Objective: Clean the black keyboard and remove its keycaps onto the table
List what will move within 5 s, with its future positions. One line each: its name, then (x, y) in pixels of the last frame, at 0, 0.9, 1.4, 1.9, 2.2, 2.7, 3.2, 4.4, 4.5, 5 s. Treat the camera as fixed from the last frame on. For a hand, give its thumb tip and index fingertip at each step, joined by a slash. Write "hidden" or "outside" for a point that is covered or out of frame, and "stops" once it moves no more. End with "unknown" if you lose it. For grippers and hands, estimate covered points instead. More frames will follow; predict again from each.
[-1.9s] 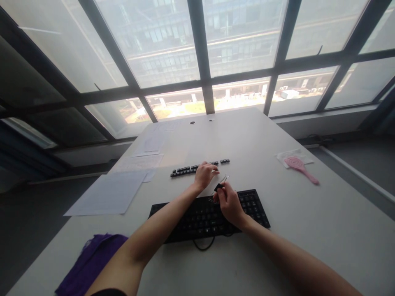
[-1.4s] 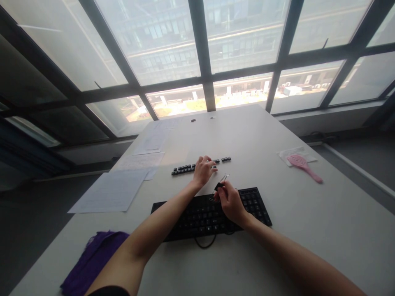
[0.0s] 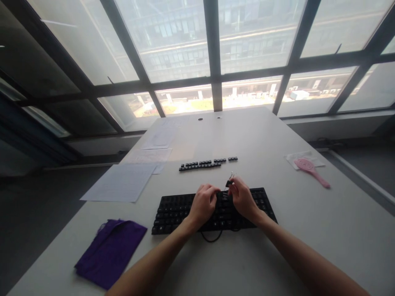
black keycap puller with metal wires: (229, 183) (240, 182) (241, 182) (240, 181) (239, 181) (240, 181) (238, 186) (241, 187) (242, 186) (245, 182)
black keycap: hidden hidden (223, 185) (228, 163) stops
left hand: (215, 194)/(222, 193) (227, 200)/(230, 199) (224, 184)/(225, 184) (228, 164)/(228, 163) (226, 164)/(226, 164) (225, 162)/(225, 162) (226, 184)/(233, 186) (234, 197)/(235, 193) (235, 198)/(236, 195) (232, 188)/(234, 186)
right hand: (231, 184)/(229, 188) (239, 183)/(237, 185) (240, 182)/(239, 183) (240, 183)/(238, 183) (239, 183)/(237, 184) (241, 182)/(239, 183) (242, 186)/(240, 190) (241, 189)/(239, 191) (241, 189)/(240, 190) (245, 184)/(243, 185)

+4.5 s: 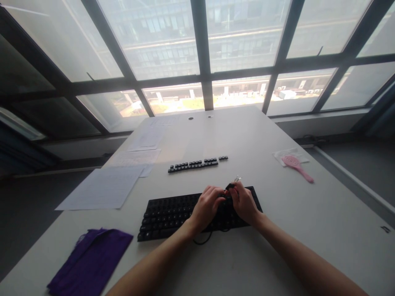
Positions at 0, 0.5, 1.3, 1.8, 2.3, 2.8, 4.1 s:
black keycap puller with metal wires: (231, 186) (234, 182) (233, 181) (238, 178) (228, 189) (234, 188) (236, 180)
black keycap: hidden (222, 190) (222, 161) stops
left hand: (224, 198)/(225, 196) (222, 188)/(223, 187) (222, 163)/(222, 162) (222, 167)/(224, 164) (221, 197)/(227, 197) (230, 198)/(229, 197) (227, 162)/(226, 161)
right hand: (230, 189)/(229, 191) (234, 184)/(233, 185) (234, 184)/(232, 185) (238, 181)/(236, 183) (231, 190)/(230, 195) (234, 189)/(234, 194) (236, 183)/(234, 184)

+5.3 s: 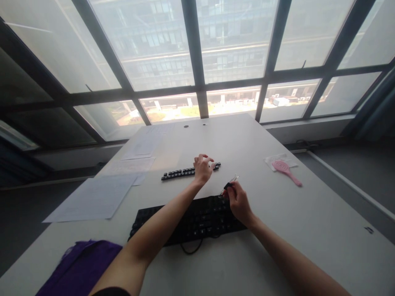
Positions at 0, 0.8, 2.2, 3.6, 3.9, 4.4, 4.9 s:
black keycap puller with metal wires: (228, 186) (224, 198) (238, 187) (231, 195) (233, 200) (240, 190) (244, 185)
black keycap: hidden hidden hidden hidden hidden (232, 197) (228, 173)
left hand: (214, 165)/(213, 162) (222, 207)/(224, 202) (224, 168)/(224, 168) (224, 196)/(231, 197) (232, 206)/(231, 203) (234, 202)/(234, 195) (229, 176)/(229, 174)
right hand: (228, 187)/(227, 190) (227, 200)/(224, 205) (238, 189)/(237, 191) (235, 196)/(233, 202) (236, 198)/(233, 204) (241, 191)/(239, 195) (243, 187)/(243, 189)

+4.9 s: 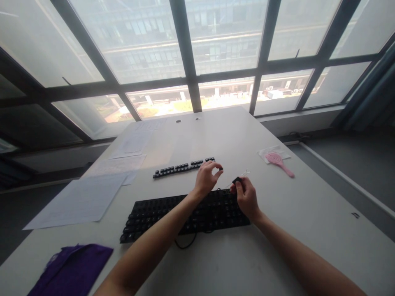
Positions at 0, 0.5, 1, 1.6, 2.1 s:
black keycap puller with metal wires: (237, 181) (236, 182) (236, 182) (228, 190) (238, 188)
black keycap: (221, 169) (219, 161) stops
left hand: (222, 172)/(222, 170) (220, 162)/(219, 160) (218, 161)/(219, 158) (223, 199)/(228, 199) (231, 200)/(232, 197)
right hand: (236, 182)/(236, 185) (235, 183)/(234, 185) (237, 182)/(235, 184) (232, 192)/(231, 198) (238, 190)/(236, 193)

